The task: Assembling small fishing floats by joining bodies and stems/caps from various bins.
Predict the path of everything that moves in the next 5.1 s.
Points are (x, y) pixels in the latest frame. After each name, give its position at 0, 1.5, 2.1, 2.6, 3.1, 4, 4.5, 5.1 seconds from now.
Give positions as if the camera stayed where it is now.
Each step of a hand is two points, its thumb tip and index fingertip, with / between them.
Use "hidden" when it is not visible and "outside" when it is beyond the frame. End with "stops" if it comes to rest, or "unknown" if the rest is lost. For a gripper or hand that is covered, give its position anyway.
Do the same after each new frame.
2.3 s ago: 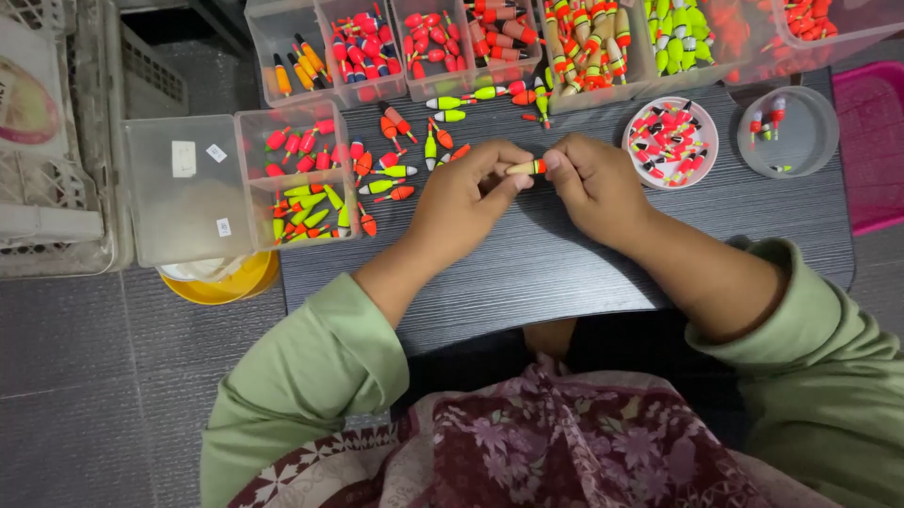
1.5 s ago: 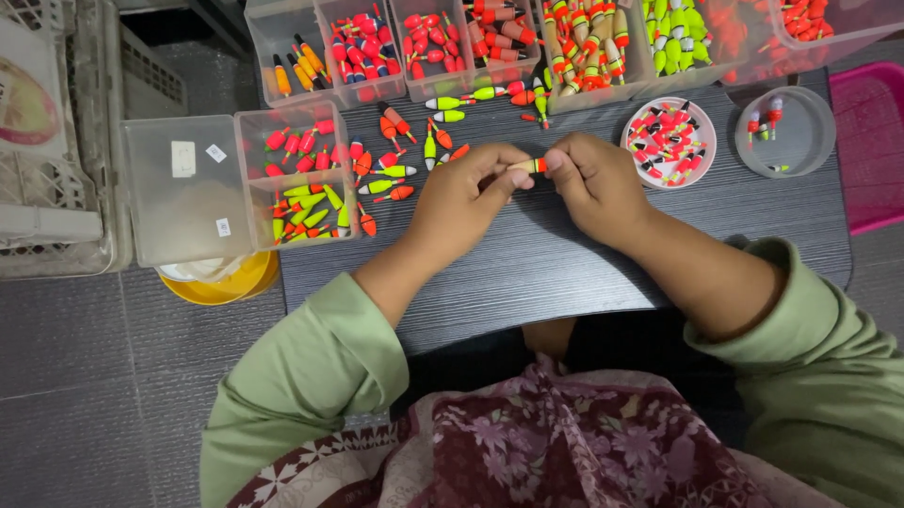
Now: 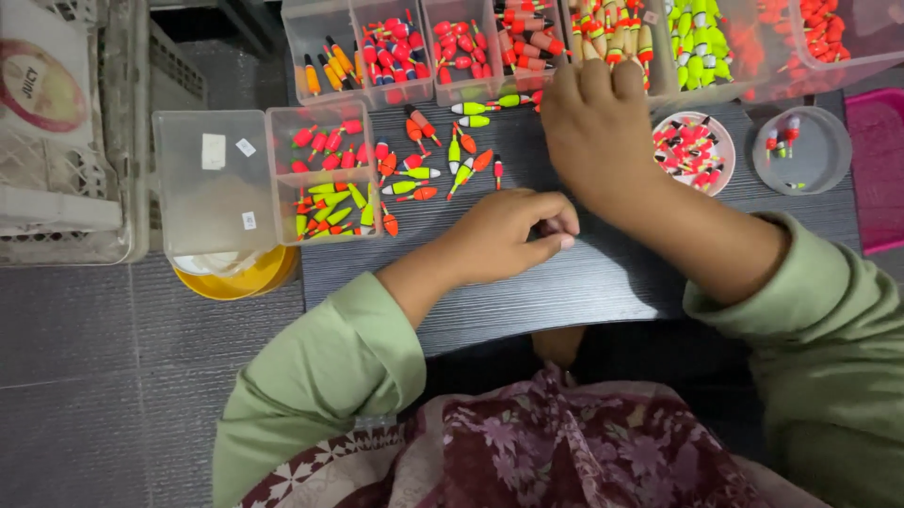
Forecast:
left hand: (567, 242)/(569, 234) (538, 165)/(543, 162) (540, 170)/(545, 160) (544, 190)/(548, 165) (540, 172)/(541, 163) (542, 169)/(548, 154) (543, 171)/(546, 154) (548, 165)/(556, 155)
right hand: (570, 102)/(566, 114) (538, 350)/(540, 357) (535, 325)/(534, 323) (536, 346)/(533, 332) (551, 164)/(555, 171) (561, 145)/(557, 175) (562, 144)/(558, 172) (562, 143)/(559, 168)

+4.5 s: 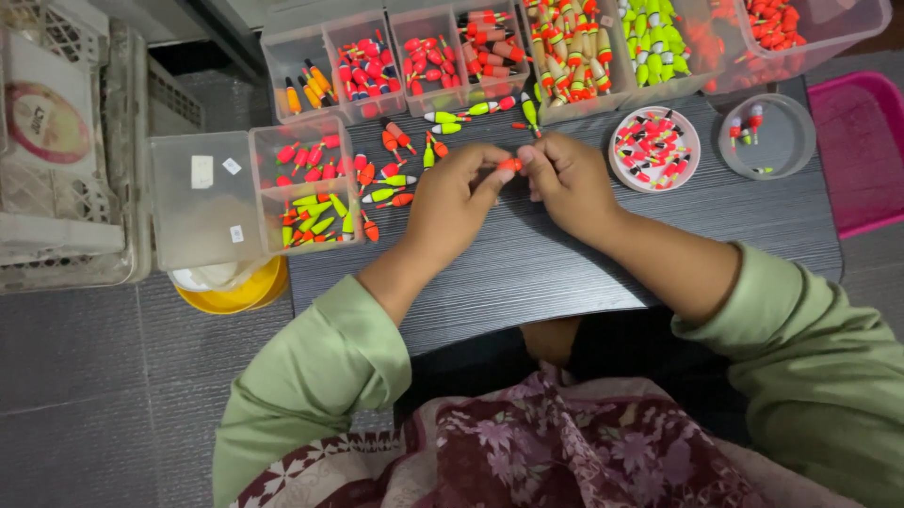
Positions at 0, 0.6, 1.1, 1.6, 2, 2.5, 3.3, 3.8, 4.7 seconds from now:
orange fishing float: hidden hidden hidden (461, 162) (469, 166) (515, 171) stops
left hand: (506, 172)/(509, 156) (509, 166)/(515, 156) (506, 176)/(495, 136) (439, 168)/(444, 127) (444, 172)/(444, 169) (498, 172)/(497, 167) stops
right hand: (526, 146)/(525, 173) (525, 145)/(524, 169) (524, 144)/(524, 174) (743, 27)/(721, 42) (718, 26)/(726, 13) (504, 177)/(505, 162) (511, 173)/(512, 161) (515, 172)/(516, 166) (516, 173)/(517, 158)

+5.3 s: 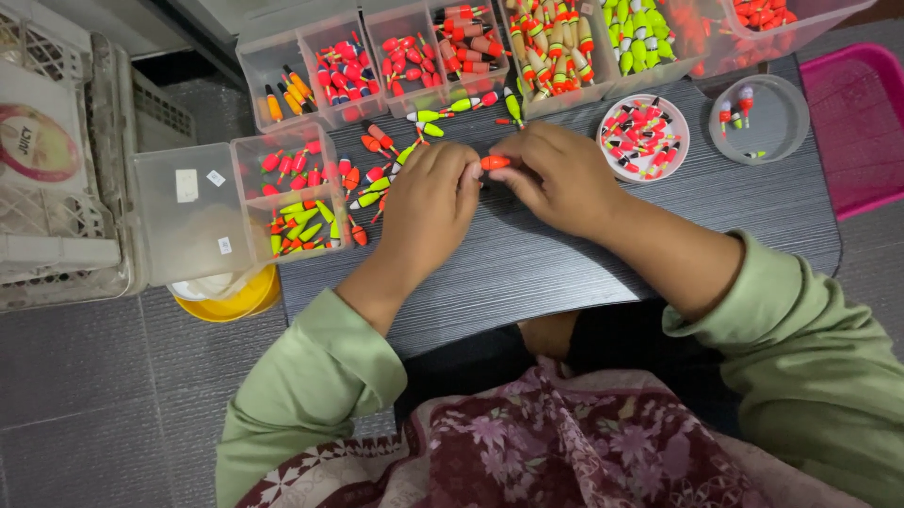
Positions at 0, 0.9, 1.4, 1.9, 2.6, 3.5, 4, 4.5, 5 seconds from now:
small pink fishing float: hidden hidden hidden (477, 176) (495, 168) stops
left hand: (475, 166)/(475, 167) (477, 165)/(477, 170) (478, 165)/(479, 168) (455, 182)/(452, 178) (476, 175)/(479, 166) (480, 176)/(485, 171) (479, 179)/(482, 173) (478, 178)/(481, 170) (472, 178)/(479, 166)
right hand: (494, 171)/(496, 155) (495, 171)/(497, 154) (498, 169)/(498, 159) outside (489, 172)/(490, 162) (498, 175)/(504, 158) (500, 170)/(501, 163) stops

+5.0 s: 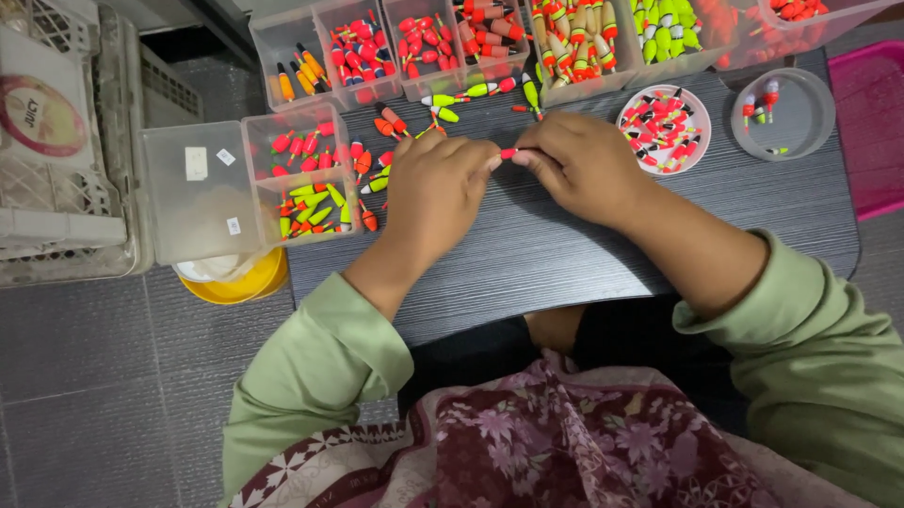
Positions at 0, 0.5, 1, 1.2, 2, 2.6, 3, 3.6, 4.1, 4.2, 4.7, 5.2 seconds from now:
neon yellow fishing float: hidden hidden hidden hidden (422, 168) (422, 168) (496, 176) (505, 173) stops
left hand: (488, 166)/(496, 154) (490, 164)/(496, 155) (492, 164)/(496, 155) (492, 167)/(499, 156) (375, 172)/(376, 165) (385, 150)/(402, 143) (505, 184)/(491, 159) (509, 185)/(500, 166) (498, 173)/(499, 166) (500, 172)/(498, 162) stops
right hand: (520, 155)/(519, 147) (518, 151)/(518, 146) (517, 155)/(518, 152) (517, 154)/(516, 150) (670, 100)/(679, 100) (552, 153)/(550, 129) (513, 178)/(518, 173) (519, 169)/(519, 183) (521, 158)/(526, 186) (522, 157)/(528, 193) (520, 154)/(527, 183) (524, 157)/(531, 195)

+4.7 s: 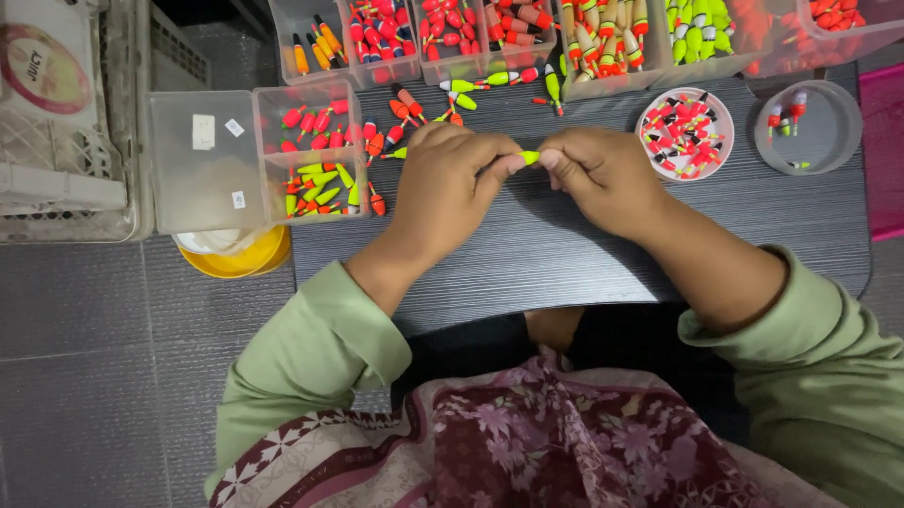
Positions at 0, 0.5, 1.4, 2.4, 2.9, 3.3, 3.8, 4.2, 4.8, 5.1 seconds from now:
neon yellow fishing float: (528, 158) (522, 159) (522, 156) (525, 157) (529, 154) (523, 157) (536, 138) (710, 5) hidden hidden
neon yellow fishing float: hidden hidden hidden hidden hidden hidden hidden hidden (485, 120) (517, 150)
left hand: (516, 162)/(516, 153) (521, 168)/(520, 150) (521, 167)/(517, 142) (517, 162)/(519, 147) (515, 157)/(516, 143) (520, 161)/(516, 145) (520, 160)/(514, 135) (451, 126)/(455, 88) (485, 129)/(480, 109) (525, 158)/(521, 135)
right hand: (540, 147)/(544, 177) (543, 149)/(547, 189) (544, 152)/(536, 166) (541, 153)/(540, 166) (544, 151)/(540, 163) (543, 152)/(541, 174) (552, 140)/(547, 140) (721, 22)/outside (587, 109)/(585, 84) (537, 149)/(535, 139)

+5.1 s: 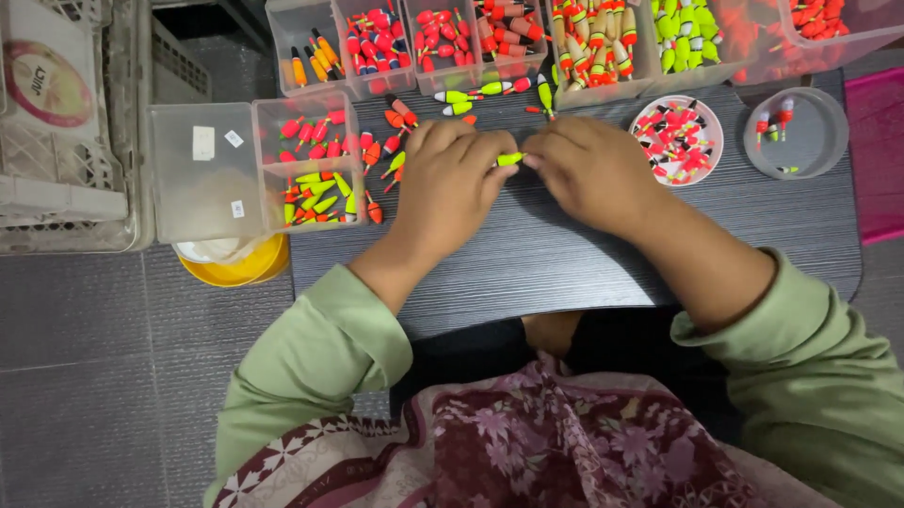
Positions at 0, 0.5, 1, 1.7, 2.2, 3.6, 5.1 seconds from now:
left hand: (516, 167)/(512, 145) (515, 162)/(510, 145) (512, 161)/(509, 138) (514, 154)/(515, 136) (516, 159)/(511, 136) (511, 153)/(510, 131) (440, 136)/(461, 108)
right hand: (528, 158)/(526, 148) (535, 148)/(532, 160) (535, 145)/(535, 161) (536, 145)/(532, 158) (529, 144)/(525, 153) (528, 139)/(524, 151) (664, 39)/(670, 38)

